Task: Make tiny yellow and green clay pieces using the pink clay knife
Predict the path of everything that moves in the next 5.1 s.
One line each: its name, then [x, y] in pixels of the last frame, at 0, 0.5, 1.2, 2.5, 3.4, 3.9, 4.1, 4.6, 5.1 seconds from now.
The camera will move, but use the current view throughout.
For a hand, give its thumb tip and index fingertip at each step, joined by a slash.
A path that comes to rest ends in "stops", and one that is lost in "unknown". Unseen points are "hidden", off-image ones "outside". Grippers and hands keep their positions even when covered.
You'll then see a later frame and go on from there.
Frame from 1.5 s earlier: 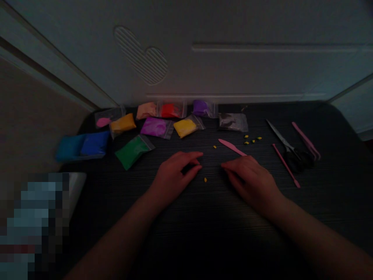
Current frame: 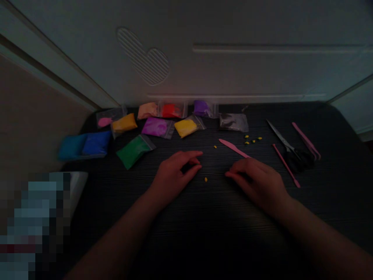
left hand: [199, 167]/[202, 153] [198, 167]/[201, 152] [198, 167]/[199, 148] [195, 164]/[196, 159] [194, 164]/[199, 150] [197, 166]/[199, 153] [195, 164]/[199, 152] [197, 166]/[198, 153] [193, 161]/[195, 150]
right hand: [232, 176]/[231, 175] [231, 178]/[228, 174] [228, 182]/[231, 178] [233, 174]/[226, 167] [234, 170]/[228, 165] [230, 175]/[231, 170] [231, 175]/[228, 172] stops

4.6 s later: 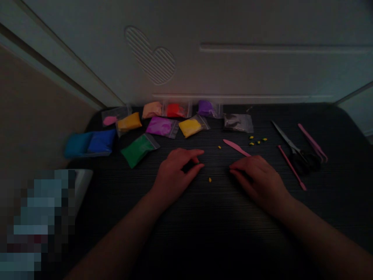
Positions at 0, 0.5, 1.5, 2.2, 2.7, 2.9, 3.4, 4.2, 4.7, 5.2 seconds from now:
left hand: [201, 166]/[203, 153] [197, 161]/[200, 150] [197, 163]/[200, 147] [201, 163]/[203, 159] [205, 167]/[204, 164] [203, 166]/[203, 163] [201, 164]/[203, 161] [199, 164]/[204, 157] stops
right hand: [235, 175]/[230, 170] [235, 175]/[231, 171] [233, 176]/[230, 171] [226, 176]/[224, 165] [233, 176]/[229, 165] [234, 176]/[230, 166] [236, 175]/[228, 166] [233, 181]/[224, 169] [233, 181]/[224, 171] [234, 176]/[225, 166]

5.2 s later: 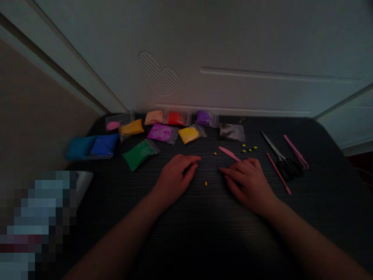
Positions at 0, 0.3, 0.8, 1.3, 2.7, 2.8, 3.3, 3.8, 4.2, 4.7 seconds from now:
tiny dark clay piece: [219, 170] [217, 173] [214, 176] [216, 174] [213, 174] [215, 177] [217, 170] [218, 178] stops
right hand: [228, 180]/[220, 171] [225, 183]/[217, 175] [224, 185]/[216, 176] [224, 185]/[216, 176] [222, 187]/[214, 177] [222, 189]/[214, 179] [225, 183]/[216, 172] [225, 185]/[218, 179] stops

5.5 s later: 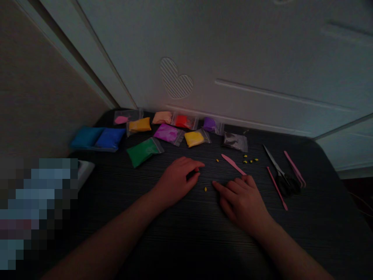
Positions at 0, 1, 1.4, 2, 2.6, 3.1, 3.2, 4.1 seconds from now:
tiny dark clay piece: [212, 182] [216, 184] [218, 178] [218, 181] [219, 179] hidden hidden hidden
left hand: [198, 174]/[205, 167] [199, 173]/[205, 167] [201, 176]/[204, 173] [203, 177]/[203, 175] [202, 178]/[206, 170] [204, 174]/[205, 172] [205, 174]/[205, 172] [223, 197]/[222, 192]
right hand: [223, 199]/[214, 185] [226, 197]/[217, 185] [226, 188]/[220, 179] [224, 186]/[220, 183] [224, 188]/[220, 180] [222, 185]/[219, 182] [222, 184]/[220, 182] [241, 189]/[235, 187]

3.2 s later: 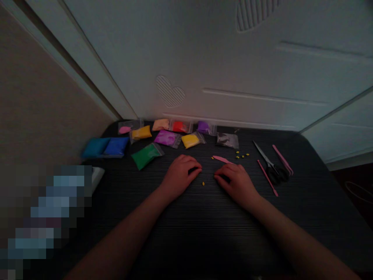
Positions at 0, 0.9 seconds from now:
left hand: [201, 170]/[202, 169] [219, 188]/[218, 185]
right hand: [218, 177]/[216, 177] [234, 180]/[229, 179]

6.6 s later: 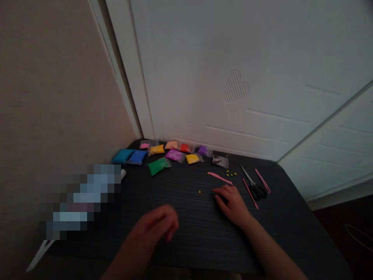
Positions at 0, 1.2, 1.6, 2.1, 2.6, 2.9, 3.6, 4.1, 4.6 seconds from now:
left hand: [180, 206]/[180, 224] [196, 170]/[195, 175] [196, 171]/[194, 175] [195, 171]/[195, 175] [196, 171]/[195, 175] [196, 171]/[195, 175] [197, 172]/[197, 175] [210, 174]/[209, 175] [204, 169]/[204, 171]
right hand: [219, 199]/[213, 194] [213, 198]/[210, 192] [212, 197]/[208, 196] [213, 195]/[211, 190] [215, 193]/[210, 188] [215, 190]/[211, 186] [221, 185]/[221, 177] [222, 185]/[221, 177] [222, 184]/[218, 176]

